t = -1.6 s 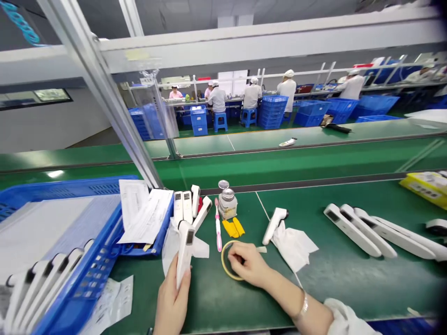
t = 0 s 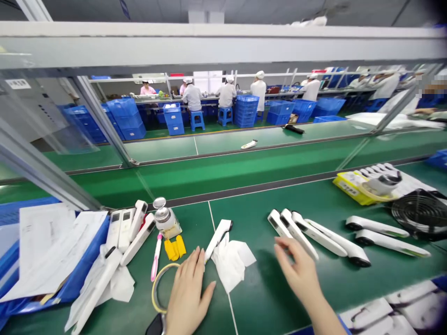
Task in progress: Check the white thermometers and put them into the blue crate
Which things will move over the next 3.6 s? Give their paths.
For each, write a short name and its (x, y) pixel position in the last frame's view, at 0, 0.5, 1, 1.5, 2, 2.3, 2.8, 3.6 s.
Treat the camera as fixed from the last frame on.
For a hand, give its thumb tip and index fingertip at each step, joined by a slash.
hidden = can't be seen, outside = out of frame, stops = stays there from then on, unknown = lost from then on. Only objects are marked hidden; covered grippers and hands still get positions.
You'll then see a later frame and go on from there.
white thermometer: (217, 239) (203, 227) (150, 234) (173, 245) (202, 259) (206, 260) stops
white thermometer: (283, 232) (283, 232) (283, 232) (283, 232) (254, 249) (225, 260) stops
white wiping cloth: (232, 262) (244, 256) (176, 249) stops
left hand: (209, 281)/(205, 252) (202, 242)/(203, 234) (133, 250)/(156, 237) (179, 247)/(178, 236) (200, 252)/(202, 242) (195, 249)/(202, 239) (200, 252)/(208, 243) (200, 252)/(208, 244)
right hand: (277, 250)/(274, 244) (254, 258)/(248, 256) (196, 301)/(191, 282) (226, 248)/(219, 238) (248, 249)/(250, 233) (217, 272)/(223, 247) stops

